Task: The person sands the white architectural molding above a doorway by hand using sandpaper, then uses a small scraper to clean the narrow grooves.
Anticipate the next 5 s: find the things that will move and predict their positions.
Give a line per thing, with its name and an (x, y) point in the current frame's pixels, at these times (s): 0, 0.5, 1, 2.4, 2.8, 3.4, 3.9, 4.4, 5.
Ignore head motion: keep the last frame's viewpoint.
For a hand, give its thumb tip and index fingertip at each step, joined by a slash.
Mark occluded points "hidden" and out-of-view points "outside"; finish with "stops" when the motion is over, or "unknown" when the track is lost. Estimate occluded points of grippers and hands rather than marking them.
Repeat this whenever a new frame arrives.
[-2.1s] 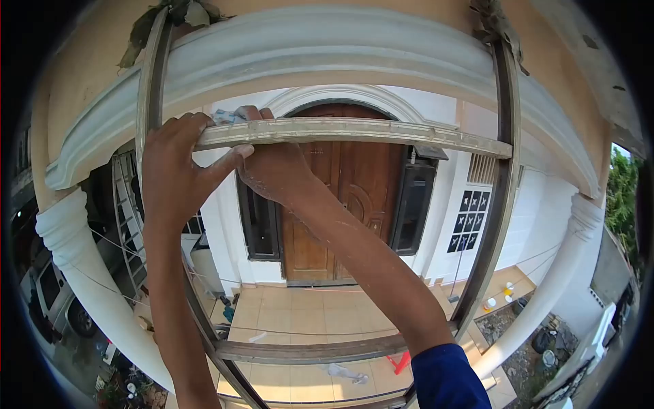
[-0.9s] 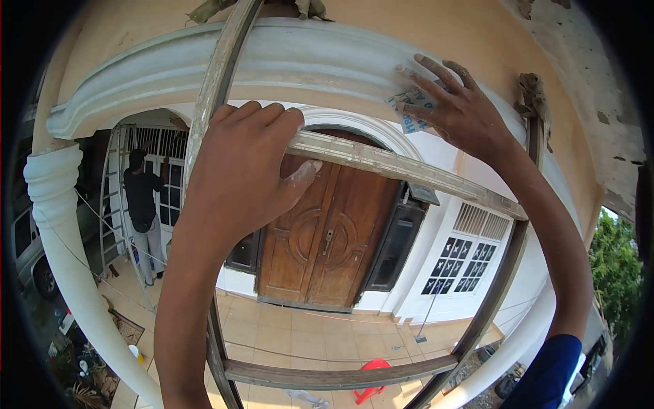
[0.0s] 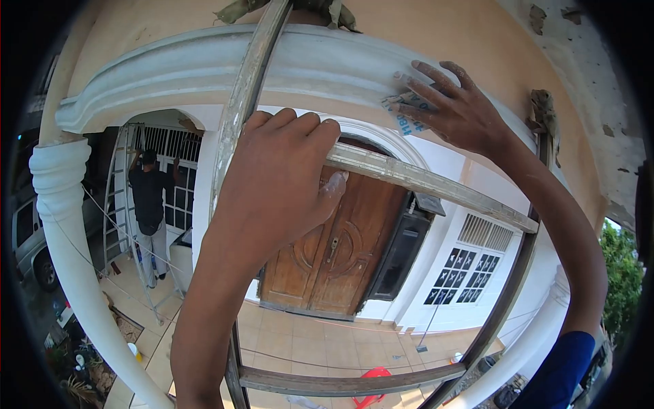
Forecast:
folded maroon sandpaper with blue-printed backing: (407, 111) (387, 108) (340, 98) (288, 93) (284, 90) (325, 97) (419, 119) (437, 125) (461, 137)
right hand: (421, 119)/(398, 107) (398, 113)/(378, 98) (352, 109)/(330, 93) (306, 96)/(281, 89) (302, 100)/(279, 85) (341, 109)/(319, 93) (422, 131)/(404, 116) (442, 139)/(424, 122) (470, 153)/(452, 139)

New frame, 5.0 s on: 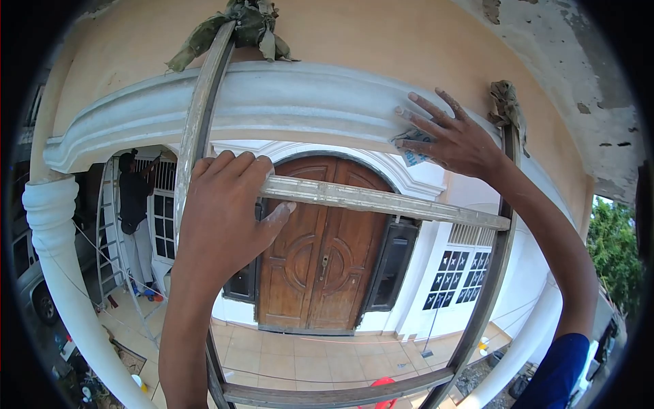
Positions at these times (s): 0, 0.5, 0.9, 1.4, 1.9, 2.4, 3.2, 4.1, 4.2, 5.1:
folded maroon sandpaper with blue-printed backing: (413, 145) (414, 145) (437, 150) (457, 154) (465, 155) (482, 144) (452, 324) (461, 322) (460, 324) (462, 315)
left hand: (278, 211)/(264, 174) (276, 211)/(263, 174) (274, 209)/(264, 172) (269, 211)/(264, 172) (267, 210)/(265, 168) (264, 213)/(262, 168) (252, 210)/(248, 172) (272, 205)/(268, 179) (274, 206)/(269, 179) (274, 210)/(263, 180)
right hand: (425, 160)/(404, 150) (420, 155)/(404, 146) (443, 160)/(427, 153) (461, 161)/(441, 156) (474, 164)/(456, 160) (499, 155)/(483, 144) (453, 340)/(453, 322) (460, 333)/(459, 320) (459, 333)/(459, 321) (460, 330)/(459, 314)

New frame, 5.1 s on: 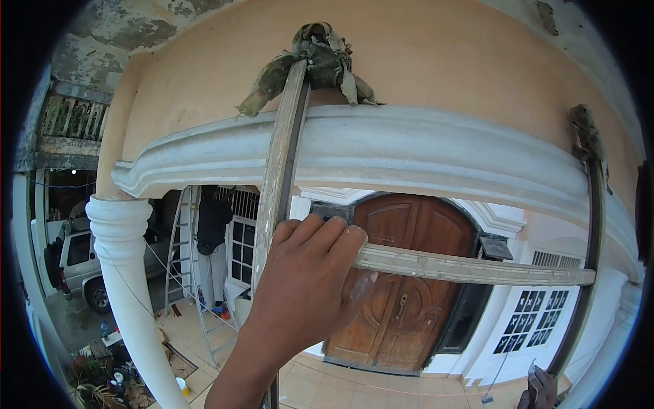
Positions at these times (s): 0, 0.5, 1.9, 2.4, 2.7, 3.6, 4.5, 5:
folded maroon sandpaper with blue-printed backing: (533, 378) (532, 378) (338, 183) (411, 172) (239, 209) (316, 187) (313, 189) (244, 178)
left hand: (364, 279)/(353, 246) (360, 279)/(353, 244) (362, 283)/(350, 240) (347, 288)/(331, 242) (246, 259)/(244, 199) (304, 204)/(311, 184) (310, 210)/(305, 191) (256, 192)/(257, 167)
right hand: (528, 393)/(531, 377) (527, 388)/(531, 372) (361, 188)/(334, 178) (414, 186)/(399, 170) (241, 208)/(257, 188) (341, 274)/(376, 240) (346, 273)/(379, 240) (346, 268)/(367, 238)

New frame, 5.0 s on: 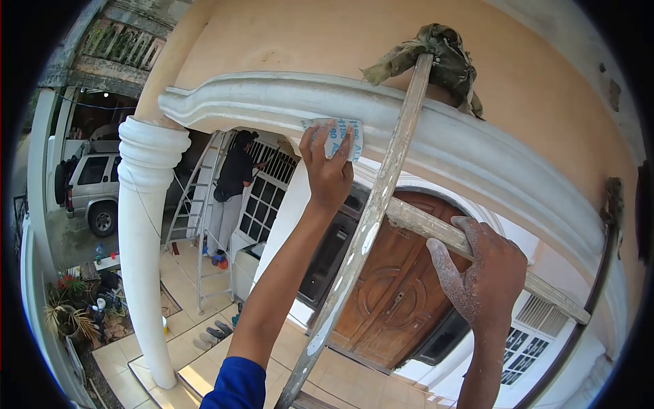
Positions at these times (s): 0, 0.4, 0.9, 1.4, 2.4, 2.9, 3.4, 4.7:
folded maroon sandpaper with blue-printed backing: (337, 137) (372, 153) (359, 131) (333, 128) (371, 144) (349, 135) (366, 135) (411, 187)
left hand: (343, 154)/(357, 131) (381, 168)/(384, 145) (362, 148)/(371, 119) (348, 154)/(356, 126) (358, 160)/(375, 137) (339, 151)/(352, 126) (365, 160)/(382, 140) (394, 200)/(405, 185)

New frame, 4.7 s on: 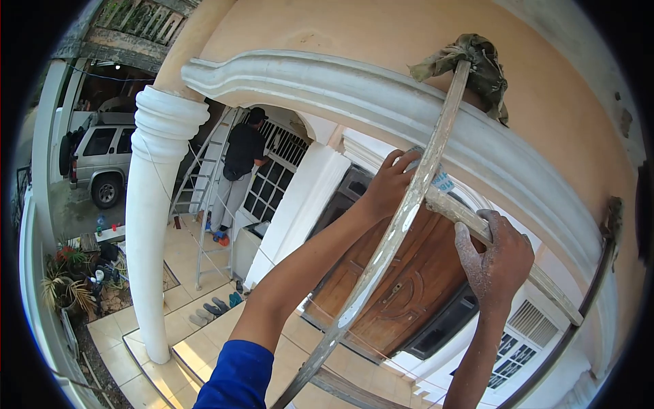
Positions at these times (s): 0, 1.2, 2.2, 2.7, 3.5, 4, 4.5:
folded maroon sandpaper with blue-printed backing: (437, 178) (389, 117) (591, 352) (601, 228) (586, 196) (591, 200) (556, 157)
left hand: (420, 188)/(433, 175) (396, 115)/(386, 114) (579, 357)/(573, 339) (555, 316)/(552, 293) (533, 292)/(524, 276) stops
right hand: (460, 229)/(483, 219) (470, 241)/(484, 235) (582, 365)/(586, 348) (601, 243)/(602, 229) (585, 199)/(579, 190) (587, 200)/(578, 189) (559, 164)/(548, 154)

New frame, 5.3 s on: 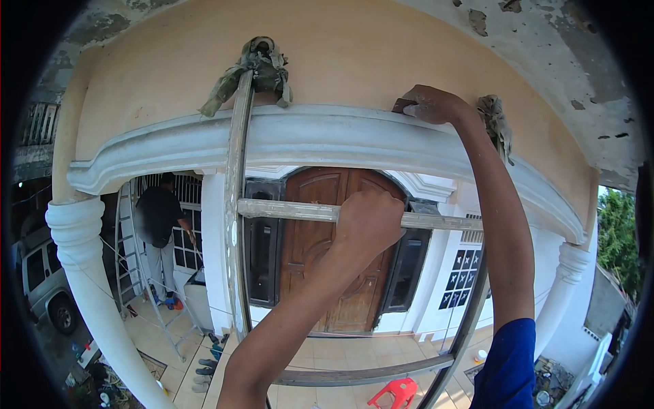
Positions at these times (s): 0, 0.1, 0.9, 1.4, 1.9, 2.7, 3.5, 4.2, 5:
folded maroon sandpaper with blue-printed backing: (404, 105) (375, 103) (276, 99) (283, 99) (364, 102) (457, 121) (448, 121) (447, 120) (284, 101)
left hand: (394, 231)/(383, 217) (393, 229)/(382, 217) (393, 213)/(384, 218) (394, 222)/(385, 216) (395, 232)/(382, 219) (398, 229)/(383, 215) (397, 229)/(382, 216) (390, 227)/(380, 216) (397, 207)/(389, 201)
right hand: (402, 108)/(388, 105) (380, 108)/(370, 104) (289, 104)/(284, 101) (305, 102)/(302, 102) (382, 109)/(372, 104) (457, 126)/(445, 120) (451, 124)/(441, 119) (448, 124)/(438, 118) (298, 104)/(296, 100)

